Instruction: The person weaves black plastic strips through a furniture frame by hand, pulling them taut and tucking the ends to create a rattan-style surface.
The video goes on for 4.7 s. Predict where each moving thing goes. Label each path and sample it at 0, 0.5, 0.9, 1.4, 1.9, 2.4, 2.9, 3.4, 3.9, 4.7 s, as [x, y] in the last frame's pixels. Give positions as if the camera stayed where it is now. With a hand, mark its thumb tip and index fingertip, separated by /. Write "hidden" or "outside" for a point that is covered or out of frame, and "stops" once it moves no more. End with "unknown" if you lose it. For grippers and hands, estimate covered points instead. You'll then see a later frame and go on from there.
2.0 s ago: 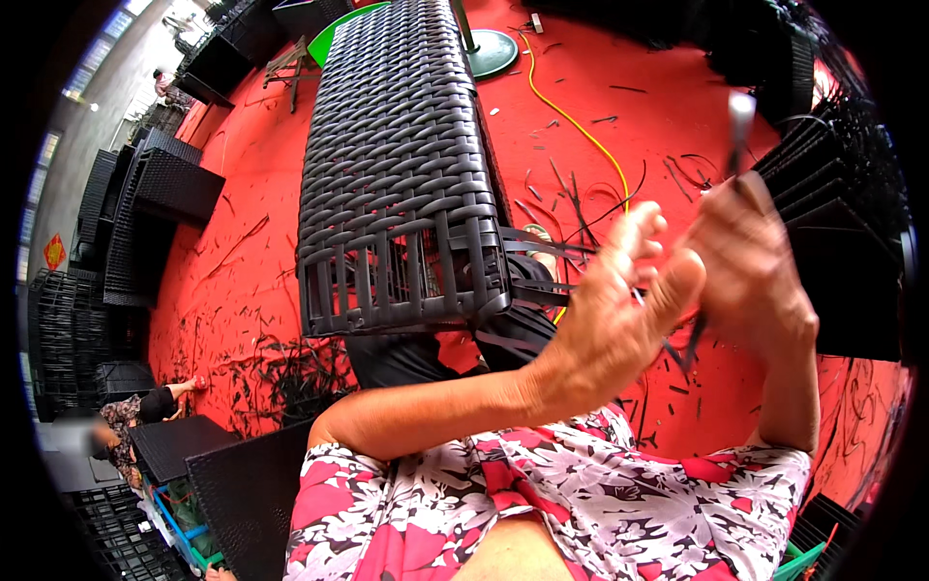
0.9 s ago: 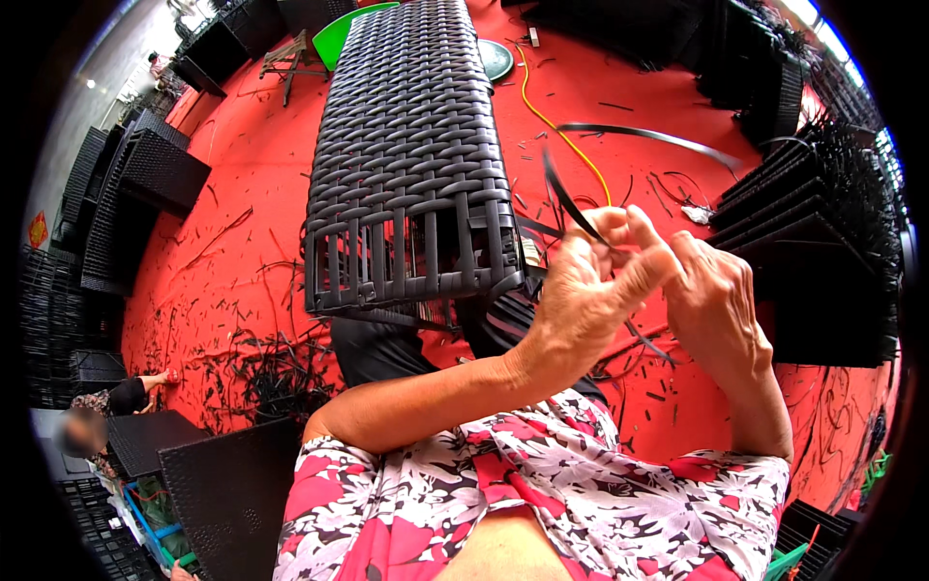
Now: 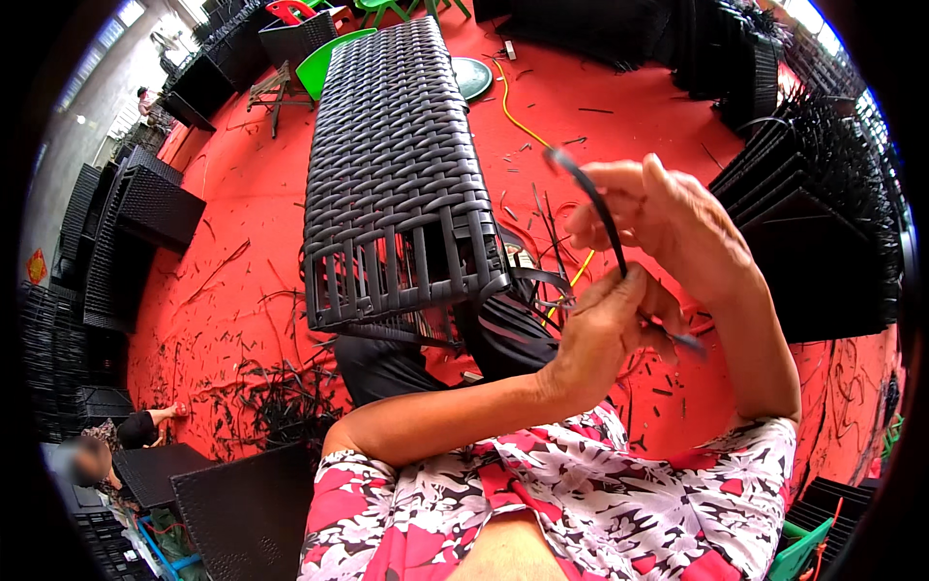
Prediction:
long black plastic weaving strip: [617, 254] [604, 265] [598, 273] [631, 236] [509, 231] [494, 233] [487, 229] [473, 235] [474, 232] [444, 169]
left hand: [624, 251]/[660, 298] [601, 290]/[601, 242] [606, 289]/[632, 297] [559, 335]/[555, 286] [454, 247]/[454, 223] [448, 243]/[447, 226] [452, 250]/[447, 231] [456, 251]/[448, 235] [455, 233]/[443, 228] [404, 249]/[400, 237]
right hand: [652, 161]/[580, 194] [656, 285]/[644, 312] [630, 246]/[598, 245] [607, 178]/[579, 194] [526, 229]/[505, 209] [523, 227]/[502, 188] [517, 217]/[489, 175] [496, 220]/[463, 184] [494, 226]/[475, 171] [458, 189]/[447, 178]

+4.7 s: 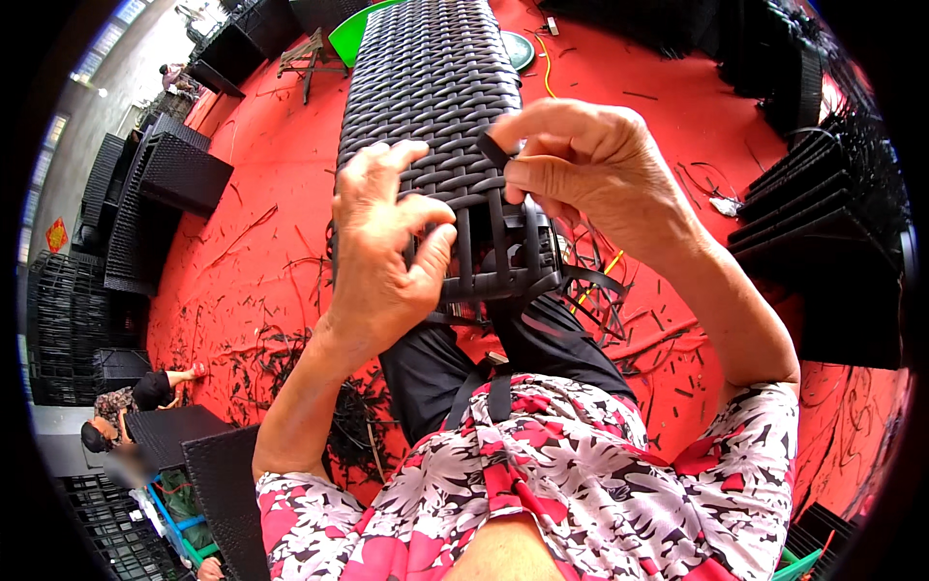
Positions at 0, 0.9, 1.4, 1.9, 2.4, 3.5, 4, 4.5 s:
long black plastic weaving strip: [495, 151] [472, 213] [412, 192] [441, 214] [515, 211] [517, 224] [514, 224] [499, 228]
left hand: [445, 231]/[441, 218] [458, 234]/[454, 229] [163, 200]/[182, 181] [356, 222]/[360, 199] [492, 213]/[507, 192] [492, 236]/[499, 215] [492, 240]/[497, 221] [468, 232]/[468, 209]
right hand: [509, 174]/[497, 161] [503, 201]/[496, 189] [560, 198]/[560, 163] [558, 210]/[558, 186] [551, 218]/[543, 197] [542, 206]/[546, 207] [539, 200]/[540, 204] [565, 182]/[556, 173]

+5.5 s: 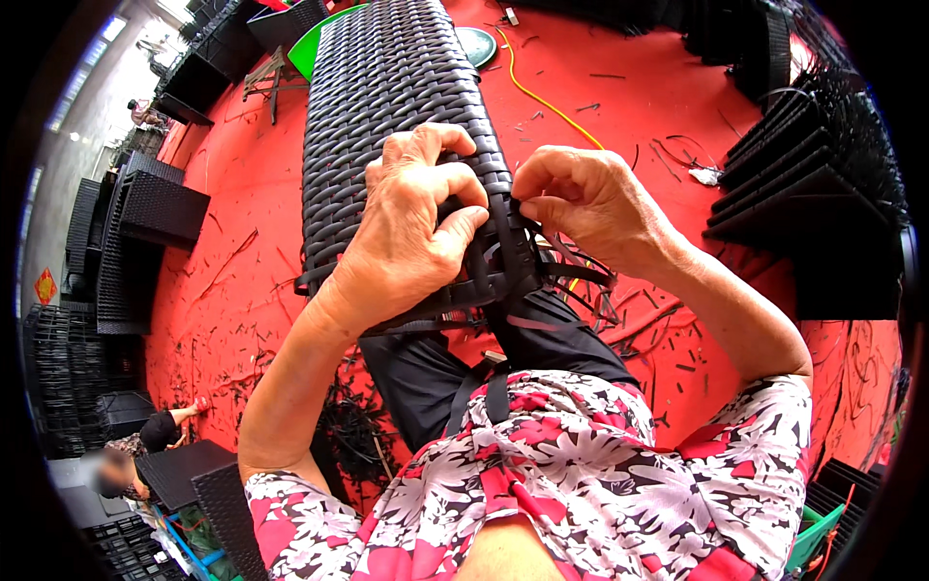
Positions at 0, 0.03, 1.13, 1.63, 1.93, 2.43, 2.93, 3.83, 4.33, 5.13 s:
black woven rattan furniture frame: [399, 145] [398, 145] [399, 149] [404, 142] [408, 140] [406, 136] [414, 132] [405, 134] [391, 164] [383, 168]
long black plastic weaving strip: [501, 214] [500, 214] [492, 216] [485, 219] [485, 219] [495, 194] [480, 199] [477, 215] [442, 238] [392, 247]
left hand: [474, 218]/[476, 208] [474, 218]/[475, 208] [467, 214]/[466, 202] [461, 214]/[463, 203] [464, 217]/[464, 206] [462, 220]/[462, 206] [467, 210]/[453, 202] [453, 204]/[439, 201] [389, 241]/[385, 232] [321, 277]/[319, 265]
right hand: [524, 209]/[518, 194] [525, 209]/[518, 194] [519, 212]/[524, 211] [514, 233]/[515, 211] [512, 229]/[514, 213] [514, 216]/[510, 205] [495, 199]/[482, 192] [511, 211]/[514, 201] [520, 213]/[528, 194] [541, 210]/[531, 193]

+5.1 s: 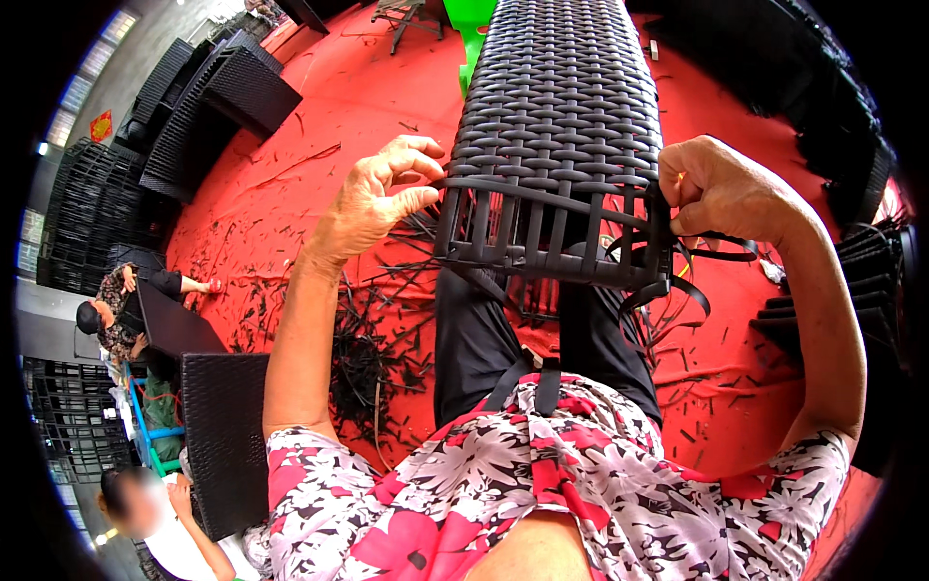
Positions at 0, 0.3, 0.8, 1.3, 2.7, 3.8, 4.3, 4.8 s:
black woven rattan furniture frame: [556, 119] [568, 123] [592, 127] [576, 127] [606, 105] [602, 110] [595, 111] [599, 104]
long black plastic weaving strip: [537, 196] [532, 191] [559, 231] [549, 228] [631, 242] [611, 202] [605, 212] [642, 211]
left hand: [441, 196]/[442, 182] [400, 175]/[403, 169] [192, 260]/[185, 269] [443, 226]/[442, 237] [596, 244]/[613, 227] [536, 157]/[554, 119] [575, 185]/[591, 165] [621, 219]/[636, 199]
right hand: [685, 227]/[686, 209] [686, 223]/[693, 209] [670, 226]/[685, 222] [672, 221]/[691, 211] [694, 243]/[677, 218] [694, 248]/[690, 235] [677, 237]/[681, 233] [672, 224]/[680, 214]

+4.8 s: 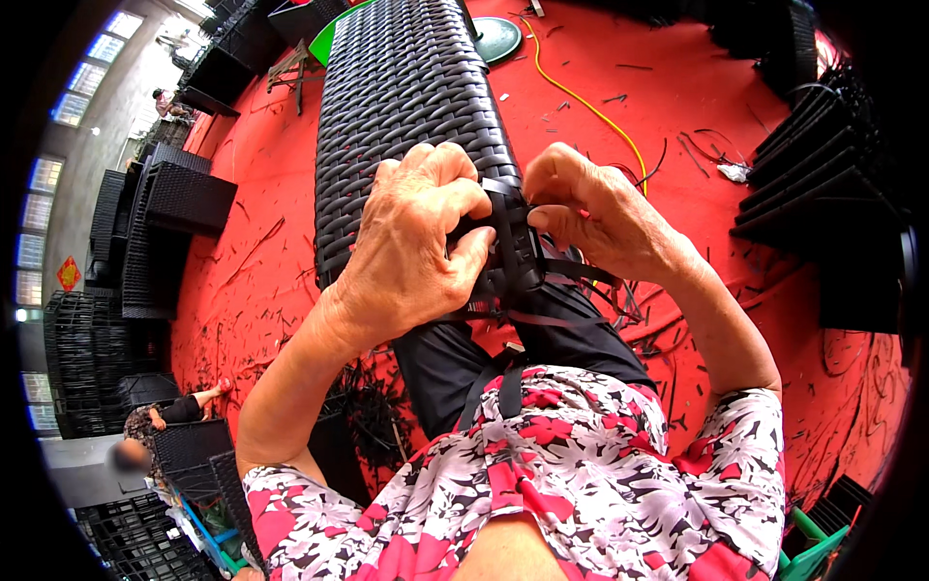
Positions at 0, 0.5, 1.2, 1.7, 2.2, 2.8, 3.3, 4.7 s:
black woven rattan furniture frame: [411, 142] [416, 139] [418, 142] [417, 145] [417, 149] [428, 128] [425, 123] [432, 113]
long black plastic weaving strip: [493, 218] [487, 214] [486, 218] [489, 220] [487, 221] [490, 218] [476, 216] [470, 207]
left hand: [477, 235]/[479, 213] [463, 228]/[458, 216] [475, 236]/[464, 221] [480, 237]/[468, 221] [481, 230]/[473, 216] [473, 232]/[468, 216] [459, 227]/[452, 214] [431, 222]/[423, 203]
right hand: [532, 215]/[540, 199] [532, 220]/[506, 190] [511, 179]/[521, 188] [520, 187]/[533, 192] [512, 204]/[526, 203] [539, 226]/[508, 202] [522, 216]/[501, 200] [520, 196]/[521, 213]

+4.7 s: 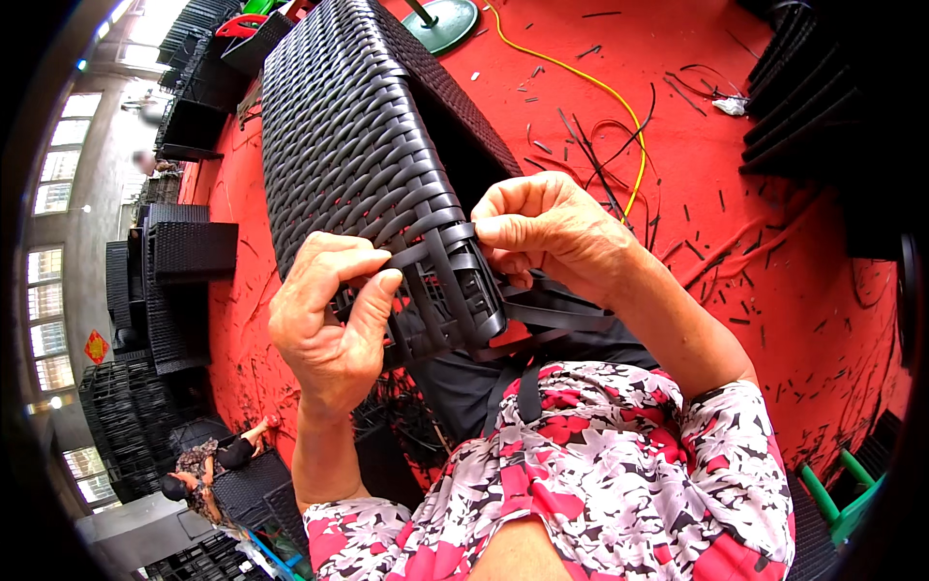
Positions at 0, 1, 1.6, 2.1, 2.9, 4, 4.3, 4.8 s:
black woven rattan furniture frame: [366, 163] [355, 194] [352, 192] [366, 201] [378, 200] [385, 198] [385, 179] [381, 178]
long black plastic weaving strip: [428, 247] [443, 249] [408, 268] [398, 271] [397, 269] [413, 261] [429, 230] [427, 226]
left hand: [395, 270]/[380, 258] [431, 264]/[418, 252] [364, 269]/[342, 246] [354, 336]/[361, 340] [319, 307]/[315, 308] [342, 296]/[330, 294] [365, 298]/[355, 297] [375, 309]/[367, 300]
right hand: [476, 224]/[484, 237] [475, 236]/[482, 217] [490, 225]/[480, 214] [524, 208]/[515, 197] [520, 212]/[534, 202] [517, 215]/[553, 231] [525, 195]/[556, 222] [546, 232]/[529, 222]

